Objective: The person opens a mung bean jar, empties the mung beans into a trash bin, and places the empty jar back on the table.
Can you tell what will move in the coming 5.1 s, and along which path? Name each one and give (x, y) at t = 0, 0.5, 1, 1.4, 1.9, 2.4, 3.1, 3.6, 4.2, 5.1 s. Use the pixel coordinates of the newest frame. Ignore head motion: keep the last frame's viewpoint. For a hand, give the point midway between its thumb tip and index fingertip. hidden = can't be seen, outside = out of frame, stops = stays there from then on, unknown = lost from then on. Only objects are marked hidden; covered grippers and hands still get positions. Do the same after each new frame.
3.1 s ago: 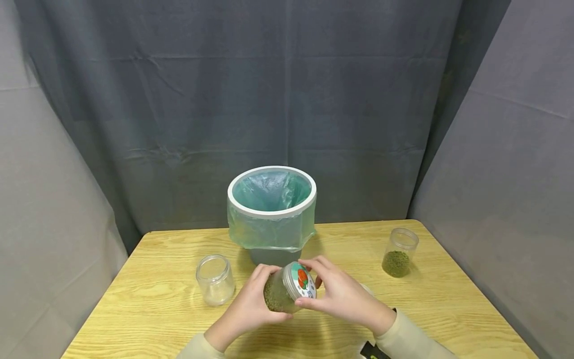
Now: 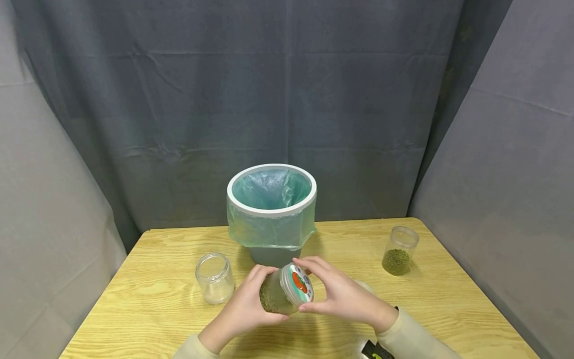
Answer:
jar lid with strawberry label: (299, 284) (300, 290) (301, 290) (302, 290) (301, 291) (300, 289) (301, 291) (303, 295) (313, 288) (347, 275)
right hand: (304, 280) (307, 285) (310, 289) (311, 290) (303, 297) (301, 288) (302, 284) (307, 293) (316, 286) (343, 269)

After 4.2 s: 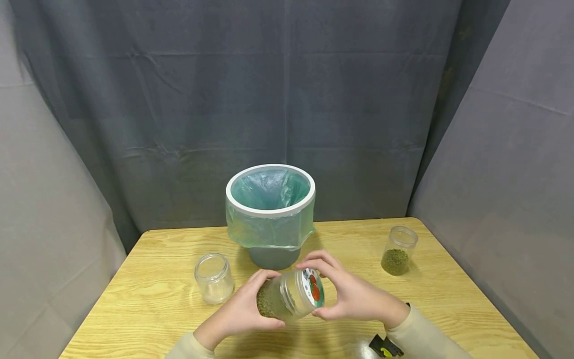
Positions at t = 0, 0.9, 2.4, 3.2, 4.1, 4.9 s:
clear plastic mung bean jar: (280, 297) (275, 284) (269, 281) (266, 280) (259, 275) (251, 262)
jar lid with strawberry label: (311, 288) (345, 275) (392, 303) (393, 308) (398, 310) (398, 310)
left hand: (293, 295) (284, 283) (278, 280) (274, 280) (267, 272) (256, 261)
right hand: (314, 286) (341, 269) (390, 301) (394, 307) (382, 283) (360, 239)

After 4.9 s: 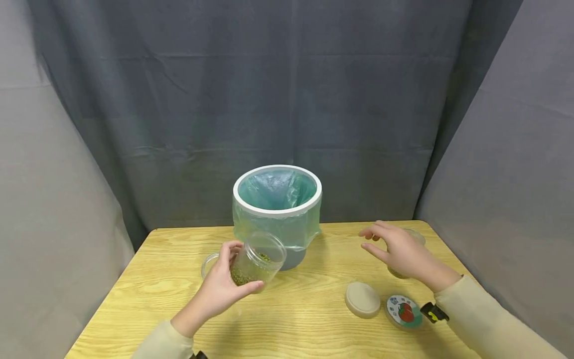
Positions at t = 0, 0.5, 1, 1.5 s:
clear plastic mung bean jar: (257, 261) (253, 248) (249, 232) (244, 220)
left hand: (263, 261) (259, 247) (253, 230) (249, 218)
right hand: (367, 241) (353, 214) (337, 193) (328, 182)

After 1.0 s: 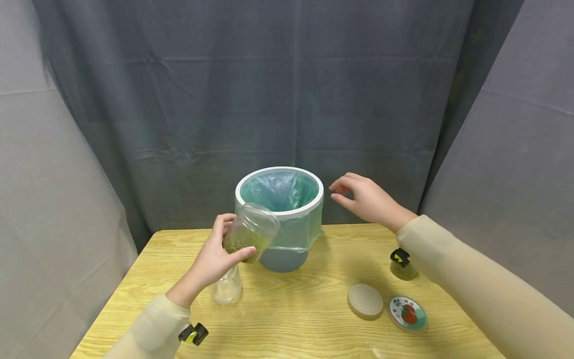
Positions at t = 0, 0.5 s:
clear plastic mung bean jar: (251, 233) (246, 221)
left hand: (256, 231) (251, 219)
right hand: (339, 195) (329, 184)

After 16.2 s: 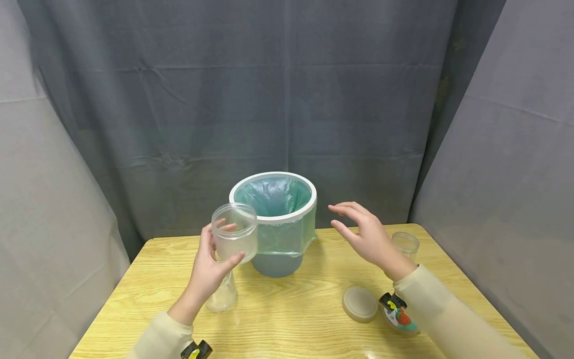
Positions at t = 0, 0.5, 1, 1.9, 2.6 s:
clear plastic mung bean jar: (236, 233) (252, 265) (257, 281) (260, 290) (259, 292)
left hand: (244, 236) (261, 266) (266, 278) (268, 288) (266, 291)
right hand: (337, 215) (344, 236) (340, 260) (331, 280) (332, 282)

